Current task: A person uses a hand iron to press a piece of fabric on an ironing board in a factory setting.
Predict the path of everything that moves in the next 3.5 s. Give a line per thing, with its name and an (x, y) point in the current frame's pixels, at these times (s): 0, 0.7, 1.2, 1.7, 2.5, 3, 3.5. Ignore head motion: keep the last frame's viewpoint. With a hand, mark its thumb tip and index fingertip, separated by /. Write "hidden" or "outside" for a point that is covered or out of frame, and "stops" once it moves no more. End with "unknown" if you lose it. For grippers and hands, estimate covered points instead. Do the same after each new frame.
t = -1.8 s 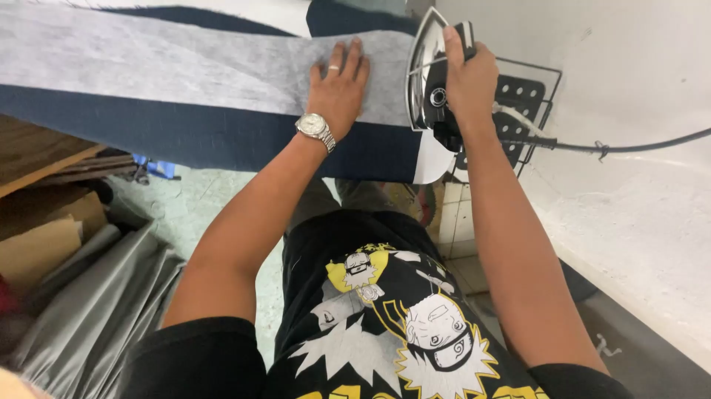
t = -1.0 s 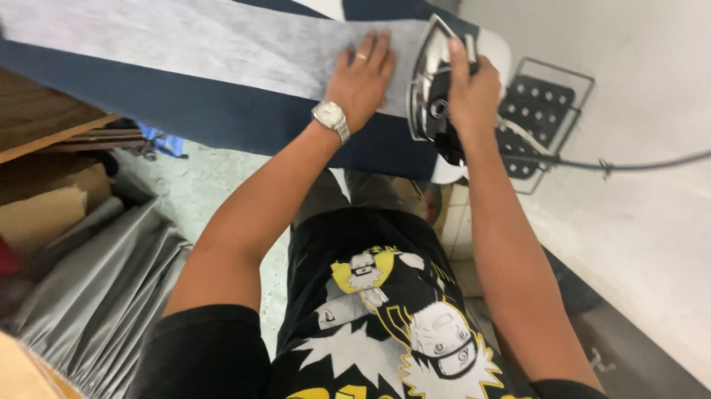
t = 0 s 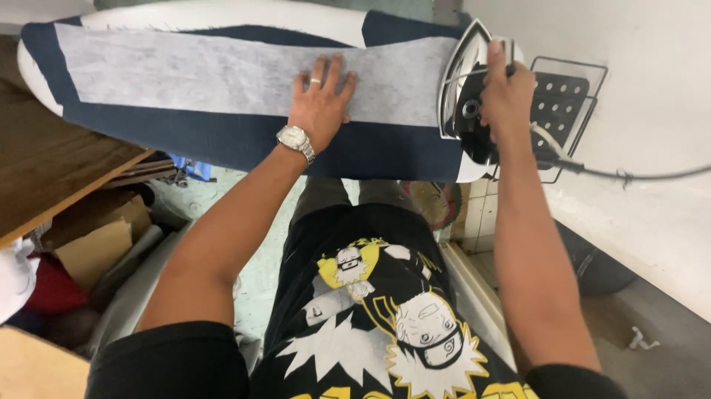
black and silver steam iron: (469, 95) (414, 98) (418, 96) (410, 92) (372, 92) (364, 93) (330, 89)
left hand: (343, 116)/(352, 73) (326, 99)/(334, 77) (311, 104)/(313, 65) (307, 103)/(313, 64) (285, 106)/(281, 70) (267, 107)/(260, 61) (268, 108)/(263, 59)
right hand: (494, 41)/(488, 81) (419, 58)/(451, 62) (412, 62)/(421, 78) (413, 41)/(422, 73) (363, 53)/(376, 66) (352, 54)/(363, 75) (300, 82)/(334, 94)

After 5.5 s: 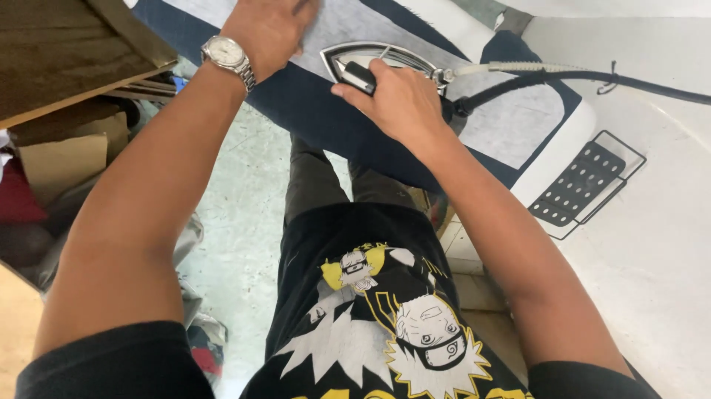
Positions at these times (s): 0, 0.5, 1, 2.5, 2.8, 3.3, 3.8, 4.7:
black and silver steam iron: (386, 80) (403, 72) (442, 103) (370, 42) (347, 49) (328, 47) outside outside
right hand: (337, 89)/(379, 85) (354, 78)/(386, 75) (402, 115)/(436, 99) (331, 17)/(374, 34) (303, 42)/(345, 51) (286, 51)/(334, 60) outside outside

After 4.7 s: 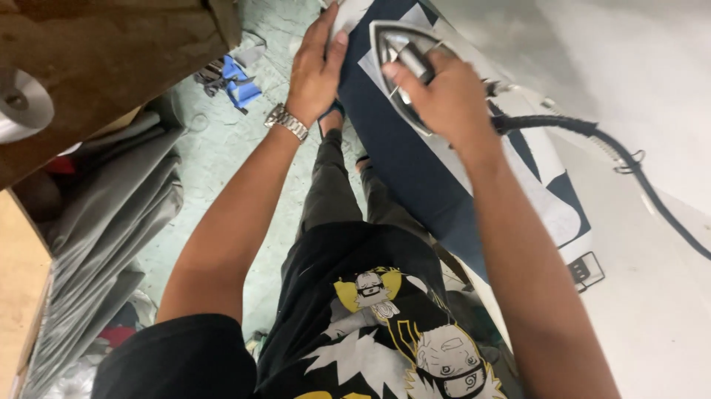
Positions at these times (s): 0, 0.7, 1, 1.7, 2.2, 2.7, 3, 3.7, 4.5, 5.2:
black and silver steam iron: (420, 73) (413, 76) (455, 113) (434, 47) (421, 58) (434, 105) (441, 79) (407, 72) (442, 128) (468, 152)
left hand: (341, 38)/(335, 2) (331, 18)/(335, 2) (366, 60)/(332, 5) (358, 44)/(331, 6) (344, 31)/(336, 3) (346, 28)/outside (345, 13)/outside (339, 7)/outside (335, 47)/(329, 14) (343, 105)/(326, 66)
right hand: (388, 62)/(418, 68) (372, 73)/(402, 75) (430, 111)/(454, 117) (414, 6)/(427, 16) (389, 52)/(411, 61) (401, 115)/(439, 117) (419, 70)/(442, 91) (366, 68)/(395, 71) (415, 123)/(440, 116) (430, 153)/(454, 162)

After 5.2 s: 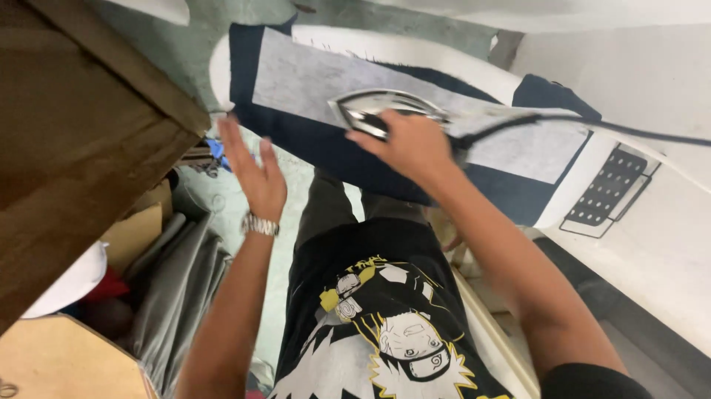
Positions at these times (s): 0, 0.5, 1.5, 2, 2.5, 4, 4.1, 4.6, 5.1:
black and silver steam iron: (389, 120) (434, 109) (463, 141) (468, 144) (470, 142) (406, 111) (390, 102) (311, 73) (353, 110)
left hand: (265, 140)/(231, 118) (341, 97)/(331, 54) unknown
right hand: (351, 141)/(386, 134) (410, 107)/(435, 112) (429, 164)/(454, 152) (452, 166)/(471, 153) (452, 164)/(474, 156) (378, 134)/(413, 125) (360, 124)/(396, 114) (259, 57)/(306, 47) (293, 103)/(335, 75)

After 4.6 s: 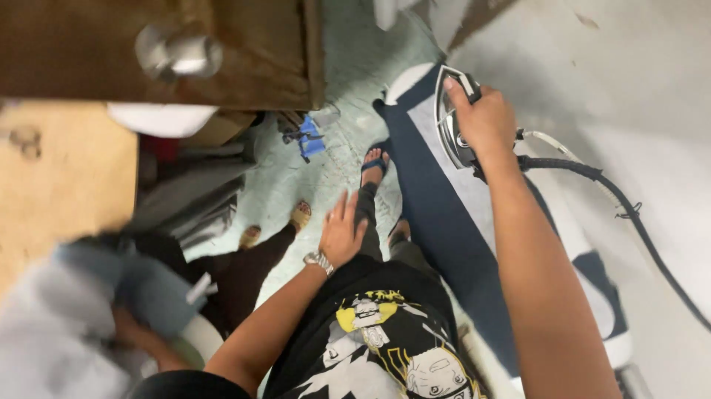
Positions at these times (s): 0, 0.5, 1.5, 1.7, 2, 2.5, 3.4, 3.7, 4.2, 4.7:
black and silver steam iron: (460, 120) (468, 164) (487, 161) (489, 149) (480, 135) (470, 136) (454, 110) (487, 121) (475, 137) (458, 117)
left hand: (367, 222)/(358, 192) (389, 278)/(382, 269) (297, 293)/(278, 269) (344, 309)/(334, 290) (354, 302)/(344, 289) (410, 245)/(410, 226) (422, 145)/(412, 115) (437, 146)/(437, 111) (413, 172)/(400, 142) (363, 260)/(351, 239)
right hand: (442, 83)/(468, 103) (441, 125)/(474, 134) (466, 113)/(496, 134) (465, 106)/(500, 114) (465, 93)/(494, 101) (451, 98)/(474, 113) (435, 84)/(462, 99) (477, 89)/(497, 109) (452, 106)/(471, 110) (425, 70)/(454, 83)

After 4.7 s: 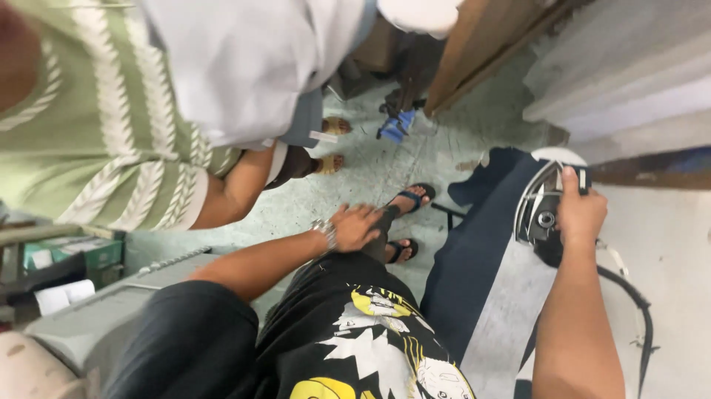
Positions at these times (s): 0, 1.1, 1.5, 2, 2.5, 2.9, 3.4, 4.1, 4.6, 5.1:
black and silver steam iron: (545, 215) (550, 209) (550, 209) (539, 211) (539, 215) (552, 253) (562, 243) (565, 238) (566, 230) (561, 235)
left hand: (379, 233)/(382, 212) (373, 256)/(368, 245) (385, 259)/(384, 245) (412, 242)/(406, 238) (493, 170)/(495, 149) (532, 192)/(540, 155) (464, 217)/(471, 181) (379, 263)/(388, 234) (394, 231)/(391, 226) (390, 220)/(380, 217)
right hand: (568, 166)/(566, 194) (573, 155)/(573, 183) (570, 164)/(570, 190) (559, 179)/(565, 201) (545, 187)/(545, 199) (580, 223)/(578, 254) (603, 210)/(586, 234) (606, 193)/(589, 223) (609, 183)/(587, 216) (610, 192)/(585, 225)

